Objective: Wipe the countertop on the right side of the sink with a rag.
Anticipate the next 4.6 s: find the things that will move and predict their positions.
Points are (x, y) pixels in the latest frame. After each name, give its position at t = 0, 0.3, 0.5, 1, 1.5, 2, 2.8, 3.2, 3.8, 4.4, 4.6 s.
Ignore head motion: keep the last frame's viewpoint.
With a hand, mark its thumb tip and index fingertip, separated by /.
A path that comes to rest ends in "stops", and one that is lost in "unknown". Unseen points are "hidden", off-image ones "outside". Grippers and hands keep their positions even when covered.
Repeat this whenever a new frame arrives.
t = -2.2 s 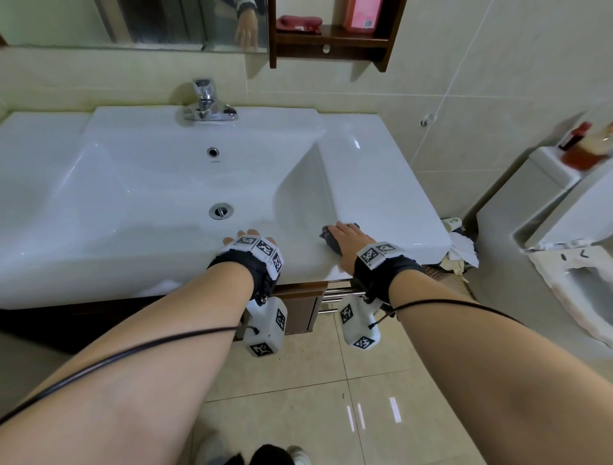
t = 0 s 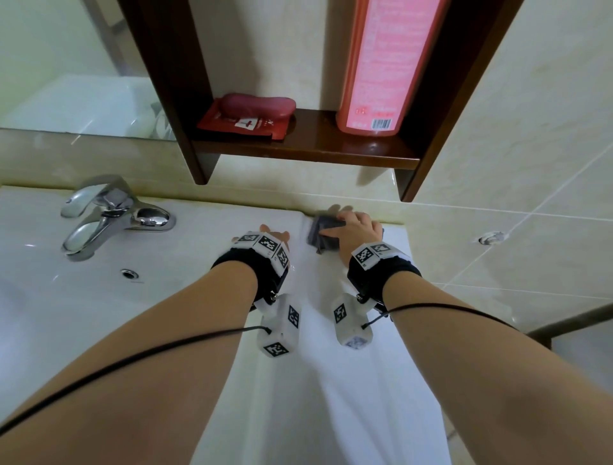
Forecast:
grey rag: (337, 231) (341, 231) (330, 230) (357, 230) (371, 231) (373, 232) (384, 234) (345, 240) (331, 245) (331, 250) (342, 250)
right hand: (329, 231)/(337, 212) (326, 242)/(320, 221) (312, 243)/(306, 224) (334, 255)/(330, 234) (353, 246)/(347, 230) (355, 243)/(349, 226) (357, 250)/(364, 227) (321, 258)/(326, 232) (302, 265)/(307, 238) (301, 272)/(306, 243) (314, 269)/(320, 243)

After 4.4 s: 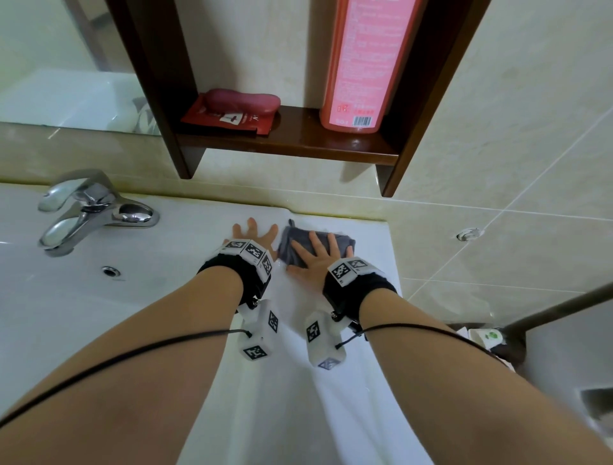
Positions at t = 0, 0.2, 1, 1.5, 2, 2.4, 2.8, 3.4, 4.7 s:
grey rag: (316, 246) (327, 246) (371, 250) (339, 257) (319, 269) (366, 265) (307, 283) (318, 285) (311, 298)
left hand: (273, 255)/(271, 223) (271, 254)/(270, 226) (281, 276)/(272, 239) (288, 302)/(270, 244) (283, 323)/(270, 250) (282, 324)/(268, 251) (284, 321)/(264, 253) (284, 320)/(272, 261) (283, 341)/(279, 287)
right hand: (287, 268)/(292, 240) (300, 265)/(305, 239) (341, 270)/(351, 241) (309, 279)/(317, 249) (286, 294)/(294, 260) (333, 288)/(344, 256) (280, 306)/(280, 276) (287, 310)/(294, 277) (277, 327)/(281, 290)

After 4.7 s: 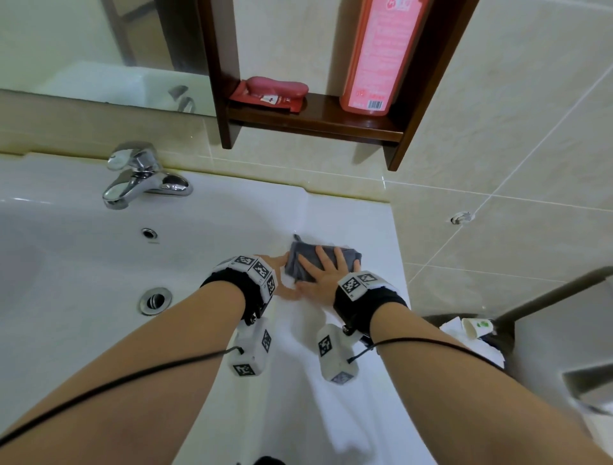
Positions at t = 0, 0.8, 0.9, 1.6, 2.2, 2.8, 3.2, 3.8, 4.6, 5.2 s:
grey rag: (323, 261) (335, 267) (360, 265) (356, 273) (329, 281) (340, 287) (364, 290) (372, 295) (374, 304) (385, 309)
left hand: (299, 295)/(295, 253) (295, 307)/(285, 253) (295, 304)/(285, 254) (294, 303)/(283, 258) (296, 314)/(284, 260) (297, 316)/(280, 265) (297, 325)/(280, 272) (298, 341)/(278, 278) (298, 344)/(277, 282) (296, 342)/(275, 286)
right hand: (294, 283)/(297, 255) (308, 287)/(312, 260) (331, 287)/(337, 257) (324, 291)/(333, 264) (302, 302)/(307, 274) (309, 310)/(318, 280) (329, 312)/(340, 279) (337, 322)/(345, 290) (335, 336)/(341, 304) (354, 343)/(355, 310)

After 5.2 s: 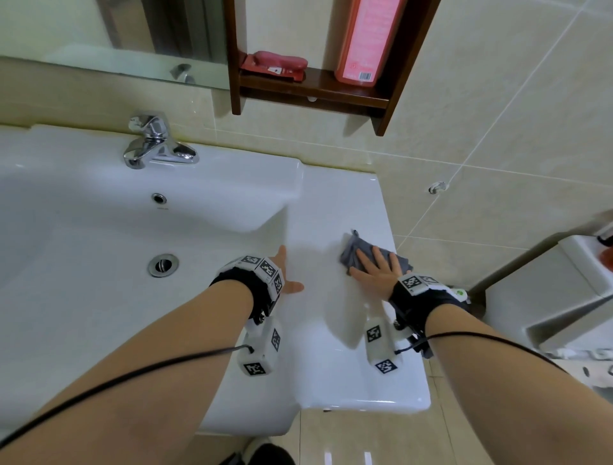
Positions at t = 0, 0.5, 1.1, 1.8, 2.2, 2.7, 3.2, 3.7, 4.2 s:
grey rag: (374, 257) (342, 261) (317, 267) (336, 273) (376, 275) (363, 280) (320, 288) (349, 290) (372, 291)
left hand: (300, 285)/(278, 242) (297, 284)/(277, 246) (300, 317)/(282, 257) (300, 321)/(273, 262) (299, 318)/(272, 266) (300, 320)/(271, 276) (299, 332)/(273, 289) (299, 337)/(266, 289) (300, 348)/(266, 297)
right hand: (349, 286)/(349, 261) (317, 292)/(315, 263) (287, 290)/(290, 264) (305, 296)/(310, 268) (344, 293)/(354, 266) (335, 301)/(340, 273) (290, 316)/(293, 283) (316, 312)/(323, 281) (344, 313)/(351, 283)

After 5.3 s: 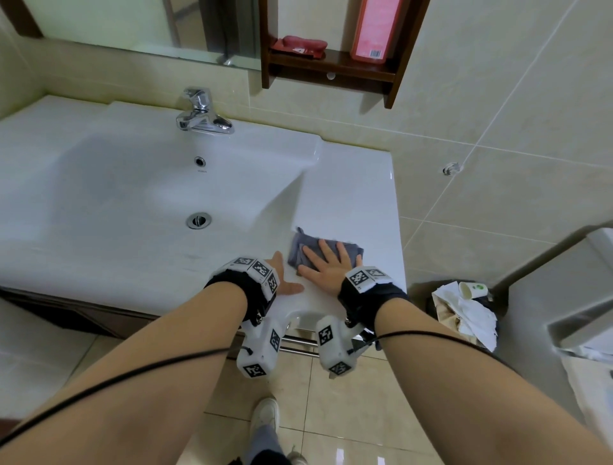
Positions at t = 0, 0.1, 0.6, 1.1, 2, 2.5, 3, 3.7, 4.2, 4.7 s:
grey rag: (326, 253) (347, 253) (334, 263) (360, 268) (316, 274) (357, 281) (352, 289) (362, 295) (322, 273) (165, 214)
left hand: (301, 286)/(274, 253) (299, 286)/(274, 256) (302, 288)/(274, 263) (294, 290)/(270, 268) (287, 294)/(273, 273) (294, 317)/(275, 273) (296, 317)/(277, 268) (290, 311)/(267, 280) (279, 303)/(260, 269) (142, 244)/(137, 214)
right hand: (297, 270)/(304, 247) (317, 269)/(326, 246) (301, 282)/(312, 254) (325, 285)/(339, 256) (281, 292)/(294, 263) (320, 291)/(339, 266) (326, 300)/(335, 274) (359, 328)/(339, 282) (342, 288)/(319, 271) (179, 217)/(168, 215)

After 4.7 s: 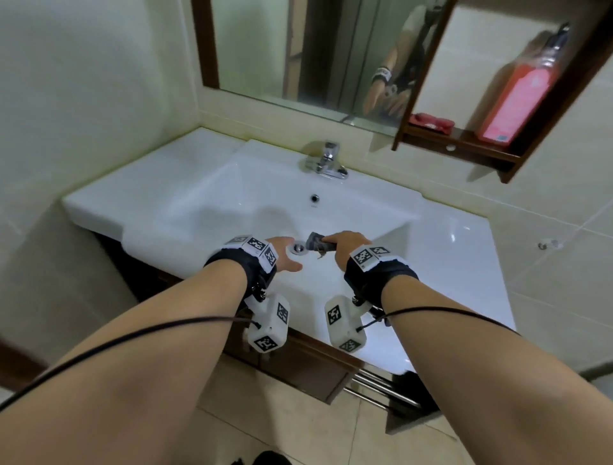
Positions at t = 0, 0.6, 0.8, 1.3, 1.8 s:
grey rag: (322, 244) (232, 186) (236, 165) (242, 145) (243, 140)
left hand: (300, 265)/(291, 238) (215, 197)/(213, 180) (219, 174)/(218, 161) (221, 153)/(218, 145) (221, 153)/(223, 148)
right hand: (337, 249)/(320, 244) (240, 190)/(235, 191) (248, 170)/(239, 169) (251, 153)/(243, 148) (248, 148)/(246, 139)

